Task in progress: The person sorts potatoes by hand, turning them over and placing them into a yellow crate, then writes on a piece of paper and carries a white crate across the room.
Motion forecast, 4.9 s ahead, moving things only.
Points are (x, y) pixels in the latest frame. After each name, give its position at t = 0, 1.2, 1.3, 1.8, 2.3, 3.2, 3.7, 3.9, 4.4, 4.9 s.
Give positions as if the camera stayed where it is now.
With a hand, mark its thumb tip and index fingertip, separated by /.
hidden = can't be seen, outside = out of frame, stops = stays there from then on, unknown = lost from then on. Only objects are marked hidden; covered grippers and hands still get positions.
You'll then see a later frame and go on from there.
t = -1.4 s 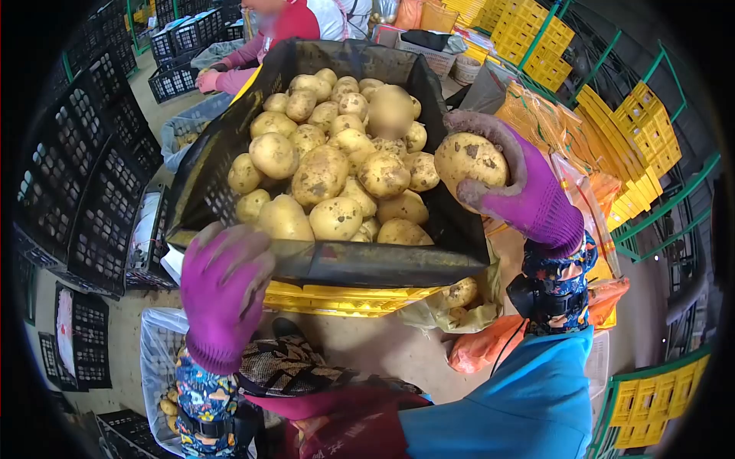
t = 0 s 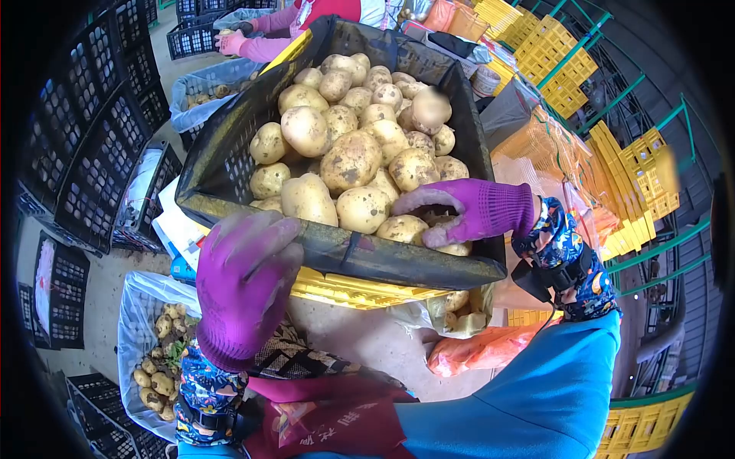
smooth yellow potato: hidden (139, 383) (139, 382) (127, 438) (129, 438) (144, 422) (151, 419) (141, 397) (143, 389) (230, 145)
round yellow potato: hidden hidden hidden hidden (138, 370) (120, 401) (119, 390) (131, 366) hidden hidden
left hand: (288, 264)/(291, 253) (116, 452)/(112, 443) (117, 451)/(115, 443) (121, 439)/(119, 427) (120, 436)/(116, 427) (126, 414)/(115, 389) (148, 411)/(131, 396) (144, 395)/(124, 388) (153, 386)/(130, 379) (264, 171)/(242, 107)
right hand: (421, 240)/(402, 212) (144, 386)/(132, 378) (140, 385)/(133, 376) (136, 370)/(136, 359) (132, 367)/(135, 361) (117, 394)/(108, 381) (126, 406)/(107, 380) (136, 391)/(110, 331) (623, 257)/(644, 248) (430, 275)/(443, 245)

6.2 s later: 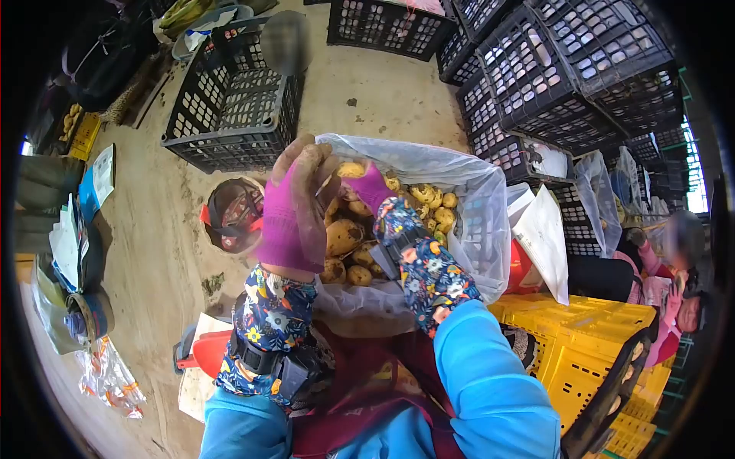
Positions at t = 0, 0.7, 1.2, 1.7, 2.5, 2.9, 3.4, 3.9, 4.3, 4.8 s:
mud-patched yellow potato: (350, 171) (461, 239) (454, 235) (471, 225) (493, 253) (529, 255) (619, 374) hidden hidden hidden
left hand: (309, 156)/(311, 138) (475, 250)/(475, 227) (473, 229)/(479, 225) (466, 226)/(452, 220) (485, 246)/(483, 216) (570, 276)/(554, 243) (623, 393)/(636, 375) (533, 220)/(541, 178) (345, 158)/(346, 143) (346, 159)/(344, 146)
right hand: (339, 179)/(354, 160) (497, 252)/(499, 221) (494, 241)/(492, 215) (500, 261)/(493, 209) (538, 256)/(515, 235) (571, 262)/(562, 250) (553, 260)/(546, 249) (519, 255)/(520, 238) (382, 209)/(392, 185) (370, 198)/(374, 191)

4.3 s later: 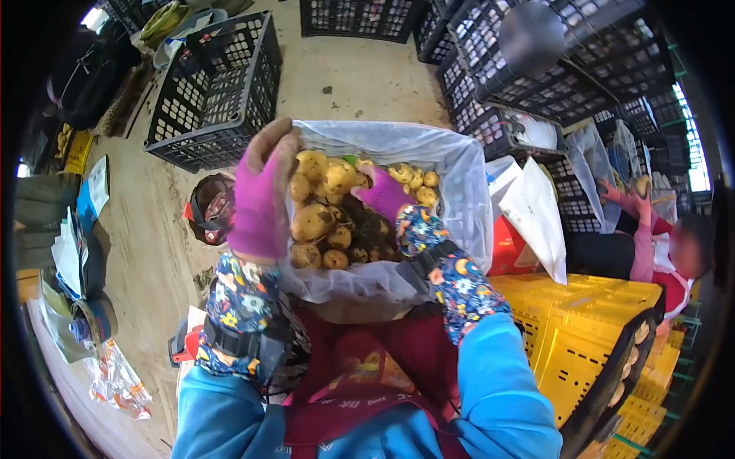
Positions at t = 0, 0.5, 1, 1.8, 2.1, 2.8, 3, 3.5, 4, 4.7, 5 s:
large oval yellow potato: (339, 178) (345, 186) (461, 254) (635, 448) (665, 371) (646, 347) (648, 348) (648, 348) (648, 348) hidden hidden
left hand: (283, 142)/(292, 129) (289, 143)/(294, 132) (443, 268)/(446, 216) (515, 268)/(516, 224) (407, 229)/(405, 193) (374, 225)/(371, 194) (373, 226)/(370, 196) (380, 231)/(378, 196) (376, 230)/(373, 194) (308, 166)/(300, 148) (257, 151)/(264, 131)
right hand: (354, 192)/(364, 167) (342, 182)/(350, 174) (479, 210)/(471, 203) (634, 452)/(647, 436) (662, 368)/(672, 359) (635, 358)/(647, 336) (616, 377)/(631, 349) (619, 364)/(634, 339) (624, 365)/(633, 344) (654, 336)/(668, 310) (395, 228)/(398, 196)

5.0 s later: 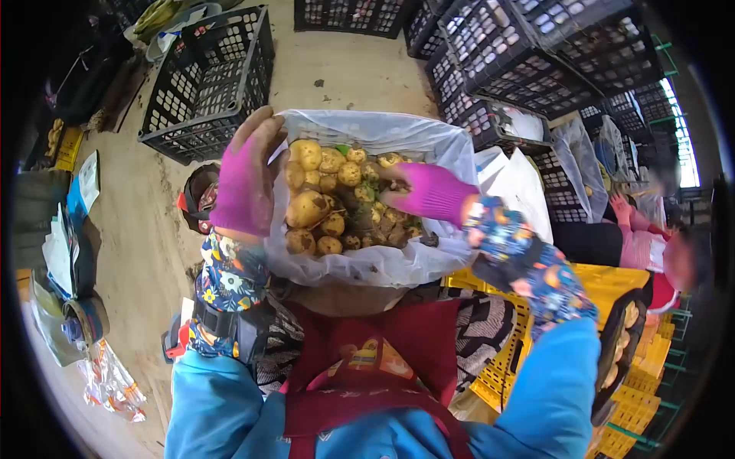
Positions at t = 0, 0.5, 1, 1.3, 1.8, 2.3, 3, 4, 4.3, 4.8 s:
smooth oval potato: hidden (318, 149) (313, 155) (295, 153) (313, 160) (377, 220) (395, 245) (388, 204) (375, 186) (379, 198)
long speckled potato: hidden hidden hidden (359, 154) (362, 152) (405, 165) (433, 182) (610, 303) outside hidden
left hand: (266, 128)/(270, 112) (257, 124)/(266, 113) (315, 142)/(316, 130) (287, 125)/(298, 123) (304, 130)/(313, 121) (390, 178)/(404, 182) (422, 210)/(436, 208) (402, 185)/(405, 181) (386, 197)/(385, 163) (385, 222)/(381, 175)
right hand: (394, 205)/(395, 176) (316, 162)/(314, 137) (388, 161)/(380, 156) (357, 156)/(371, 151) (378, 141)/(363, 146) (437, 151)/(426, 145) (462, 174)/(456, 144) (612, 316)/(628, 276) outside outside

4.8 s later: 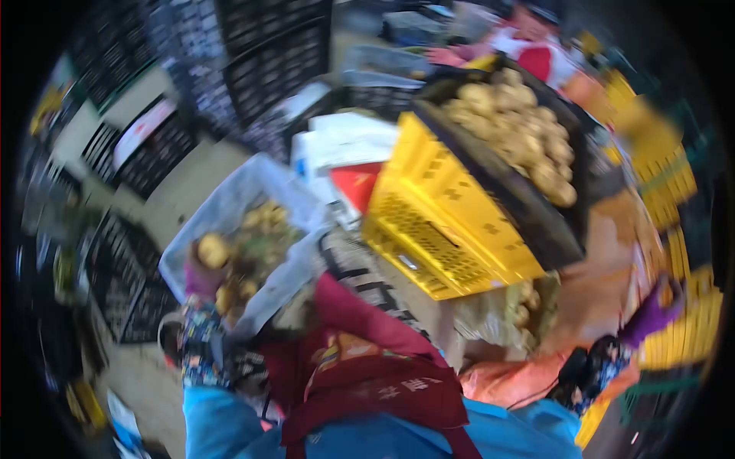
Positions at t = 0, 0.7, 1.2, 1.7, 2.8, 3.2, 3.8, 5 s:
smooth oval potato: (212, 250) (232, 216) (565, 112) (514, 113) hidden hidden hidden hidden
round dirt-spotted potato: hidden hidden hidden hidden hidden (207, 236) (226, 212) (687, 314)
left hand: (228, 258)/(203, 239) (179, 235)/(206, 220) (206, 247)/(218, 246) (201, 260)/(211, 262) (130, 279)/(138, 266) (142, 262)/(149, 254) (209, 227)/(218, 221) (252, 242)/(257, 238)
right hand: (665, 273)/(671, 277) (227, 243)/(220, 210) (559, 95)/(562, 94) (513, 121)/(520, 105) (231, 260)/(224, 250) (207, 229)/(203, 226) (226, 217)/(228, 196) (688, 328)/(697, 319)

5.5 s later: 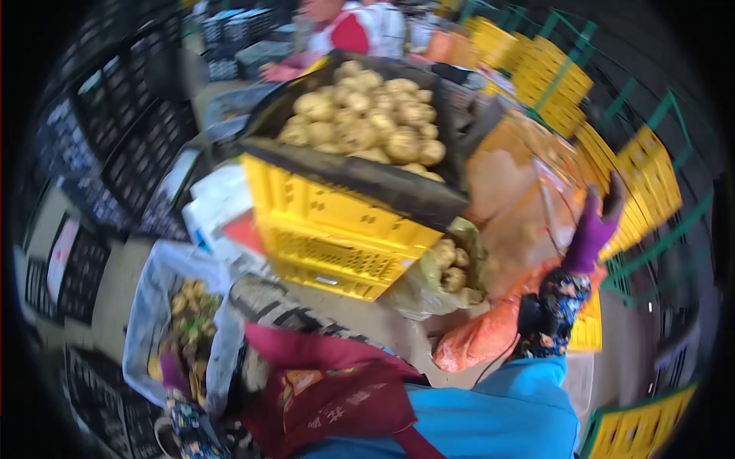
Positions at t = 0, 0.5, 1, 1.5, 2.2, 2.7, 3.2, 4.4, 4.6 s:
muddy oblong potato: hidden hidden hidden (152, 316) (142, 328) (147, 327) (142, 323) (148, 330) (170, 265)
left hand: (178, 345)/(183, 338) (124, 361)/(126, 353) (109, 362)/(116, 356) (136, 340)/(128, 337) (146, 336)/(129, 328) (158, 335)/(135, 321) (151, 334)/(125, 319) (148, 341)/(138, 331) (141, 354)/(139, 347)
right hand: (593, 187)/(609, 173) (176, 310)/(168, 299) (172, 317)/(174, 299) (150, 319)/(145, 306) (137, 301)/(137, 292) (143, 302)/(148, 300) (138, 289)/(143, 305) (158, 343)/(140, 312) (173, 293)/(161, 247)

